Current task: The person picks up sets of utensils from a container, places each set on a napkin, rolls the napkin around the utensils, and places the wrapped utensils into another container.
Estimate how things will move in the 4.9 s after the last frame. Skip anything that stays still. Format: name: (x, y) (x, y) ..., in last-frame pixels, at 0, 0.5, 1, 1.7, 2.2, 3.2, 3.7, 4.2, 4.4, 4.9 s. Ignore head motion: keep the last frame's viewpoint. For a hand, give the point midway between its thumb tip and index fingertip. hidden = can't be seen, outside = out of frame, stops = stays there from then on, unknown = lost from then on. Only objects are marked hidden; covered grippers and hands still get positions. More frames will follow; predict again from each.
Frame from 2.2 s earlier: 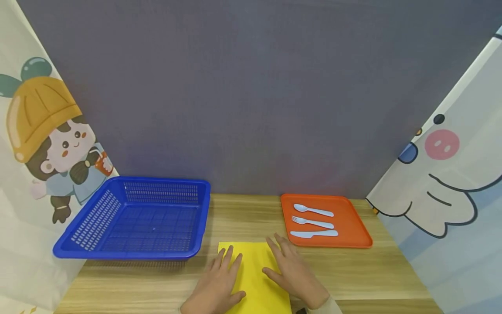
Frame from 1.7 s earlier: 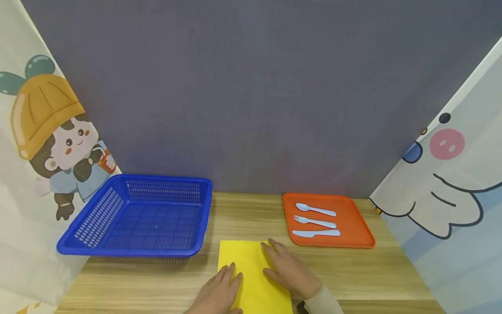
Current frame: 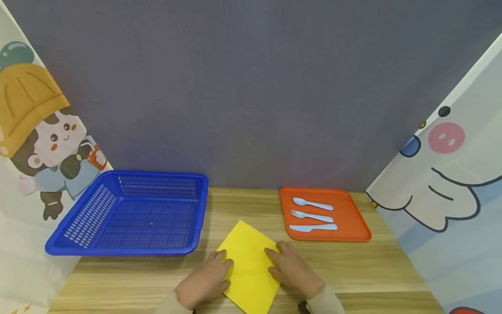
light blue plastic knife: (314, 228) (314, 228) (314, 228) (314, 228) (314, 228) (313, 227) (310, 223) (287, 227) (277, 231) (256, 236)
left hand: (231, 277) (232, 271) (232, 267) (239, 261) (274, 259) (298, 253) (294, 253) (260, 264) (244, 266) (232, 272)
right hand: (270, 262) (271, 264) (271, 263) (276, 256) (299, 239) (318, 230) (321, 227) (298, 233) (286, 238) (259, 244)

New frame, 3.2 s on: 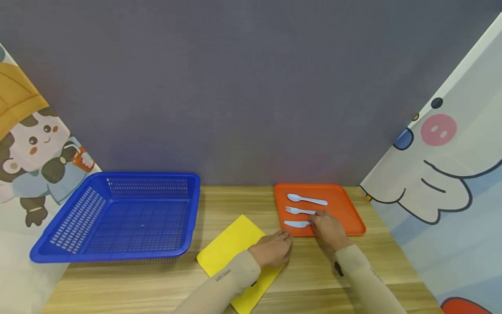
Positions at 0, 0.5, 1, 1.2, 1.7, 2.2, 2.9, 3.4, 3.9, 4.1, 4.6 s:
light blue plastic knife: (307, 223) (305, 220) (281, 225) (271, 230) (248, 236) (237, 240) (232, 240) stops
left hand: (293, 250) (289, 250) (255, 263) (238, 266) (226, 272) (225, 274) (225, 275) (224, 275) (229, 268) (240, 263) (275, 257)
right hand: (312, 226) (316, 223) (292, 230) (280, 236) (254, 243) (242, 245) (239, 242) (239, 243) (241, 241) (249, 235) (286, 224)

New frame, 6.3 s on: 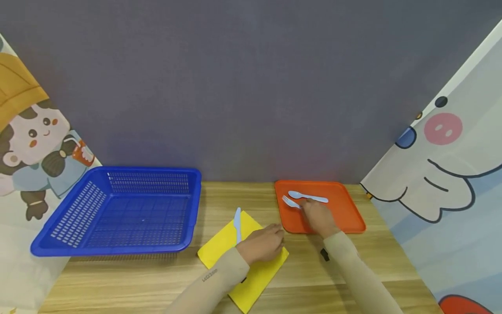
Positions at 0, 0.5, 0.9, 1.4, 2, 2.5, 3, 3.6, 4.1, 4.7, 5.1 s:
light blue plastic fork: (298, 206) (282, 212) (266, 224) (249, 231) stops
left hand: (285, 242) (253, 244) (232, 254) (228, 264) (228, 264) (228, 265) (228, 265) (248, 252) (287, 247) (296, 246) unknown
right hand: (304, 210) (287, 220) (268, 226) (251, 233) (248, 234) (247, 234) (247, 233) (258, 229) (291, 210) (311, 200) (310, 198)

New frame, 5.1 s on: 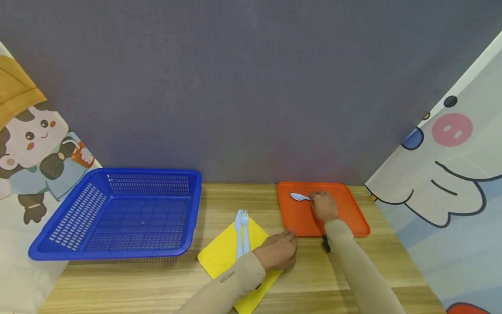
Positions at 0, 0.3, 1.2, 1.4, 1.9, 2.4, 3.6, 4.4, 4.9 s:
light blue plastic spoon: (308, 198) (308, 198) (279, 221) (273, 226) (257, 237) (252, 238) stops
right hand: (313, 200) (313, 201) (283, 226) (276, 230) (259, 238) (255, 237) (258, 239) (271, 279) (270, 279)

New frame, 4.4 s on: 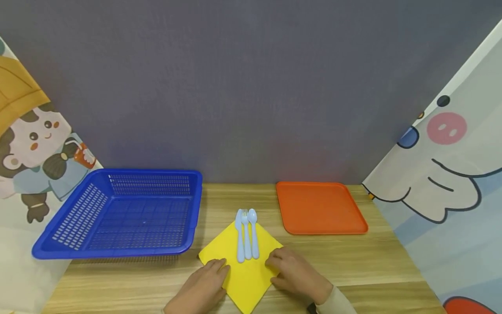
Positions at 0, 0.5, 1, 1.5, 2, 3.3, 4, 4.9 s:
yellow napkin: (245, 259) (244, 259) (245, 257) (245, 249) (246, 246) stops
left hand: (227, 284) (226, 283) (227, 279) (222, 269) (223, 258) (221, 250) (250, 259) (255, 262)
right hand: (272, 276) (271, 276) (270, 270) (270, 260) (272, 261) (272, 252) (257, 251) (261, 252)

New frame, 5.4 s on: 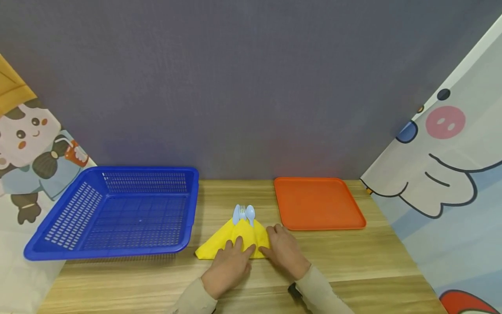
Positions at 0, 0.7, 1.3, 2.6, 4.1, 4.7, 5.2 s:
left hand: (254, 259) (254, 259) (254, 259) (251, 262) (231, 254) stops
right hand: (266, 245) (268, 244) (275, 253) (255, 242) (246, 248) (240, 252) (238, 254)

